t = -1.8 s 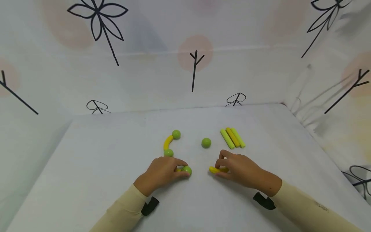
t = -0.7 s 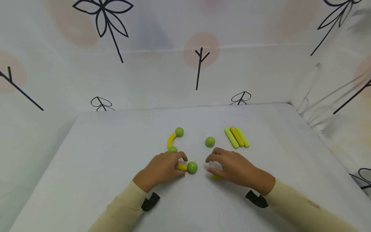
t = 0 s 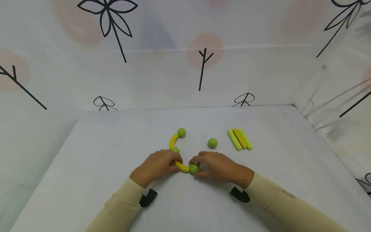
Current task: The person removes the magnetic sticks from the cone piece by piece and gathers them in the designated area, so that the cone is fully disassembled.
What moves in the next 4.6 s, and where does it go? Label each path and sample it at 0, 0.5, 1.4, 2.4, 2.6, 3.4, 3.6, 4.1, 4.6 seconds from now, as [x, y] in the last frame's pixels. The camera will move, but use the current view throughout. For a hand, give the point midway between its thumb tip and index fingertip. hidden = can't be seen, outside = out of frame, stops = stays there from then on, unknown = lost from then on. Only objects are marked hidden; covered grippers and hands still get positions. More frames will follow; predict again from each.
green magnetic ball: [194, 169] [195, 167] [223, 134] [222, 138] [223, 138] [227, 138] stops
left hand: [185, 169] [186, 169] [186, 169] [185, 169] [186, 169] [181, 153] [182, 155] stops
right hand: [198, 171] [199, 169] [227, 136] [228, 139] [228, 140] [195, 166] [191, 169] [190, 172] [194, 164]

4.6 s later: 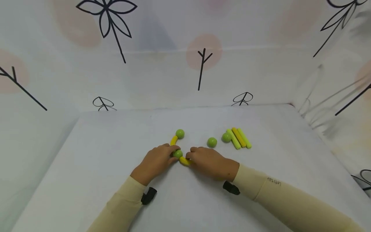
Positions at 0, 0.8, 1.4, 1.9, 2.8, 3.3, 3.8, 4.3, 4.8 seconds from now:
green magnetic ball: [178, 154] [178, 154] [179, 154] [183, 157] [187, 159] [190, 164] [190, 164] [209, 137] [215, 129]
green magnetic ball: [180, 133] [181, 133] [181, 134] [182, 136] [183, 137] [183, 142] stops
curved yellow magnetic stick: [186, 162] [220, 166] [220, 170] stops
curved yellow magnetic stick: [173, 141] [174, 141] [174, 142] [176, 144] [179, 148] [181, 156] stops
left hand: [183, 156] [183, 156] [184, 156] [188, 159] [187, 157] [189, 162] stops
right hand: [194, 163] [227, 169] [226, 171] [215, 163] [193, 161] [194, 167] [195, 165] [213, 139] [220, 131]

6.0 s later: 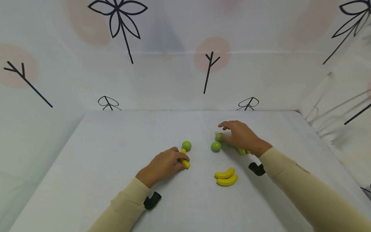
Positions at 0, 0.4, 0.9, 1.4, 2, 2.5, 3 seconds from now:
green magnetic ball: [187, 146] [187, 146] [187, 146] [187, 147] [191, 153] [193, 155] [197, 152]
curved yellow magnetic stick: [183, 160] [183, 160] [184, 159] [185, 160] [199, 162] [217, 160] [220, 168]
left hand: [192, 166] [190, 155] [193, 142] [193, 145] [199, 155] [202, 157] [205, 154]
right hand: [225, 132] [209, 146] [193, 163] [194, 168] [207, 167] [222, 165] [225, 170]

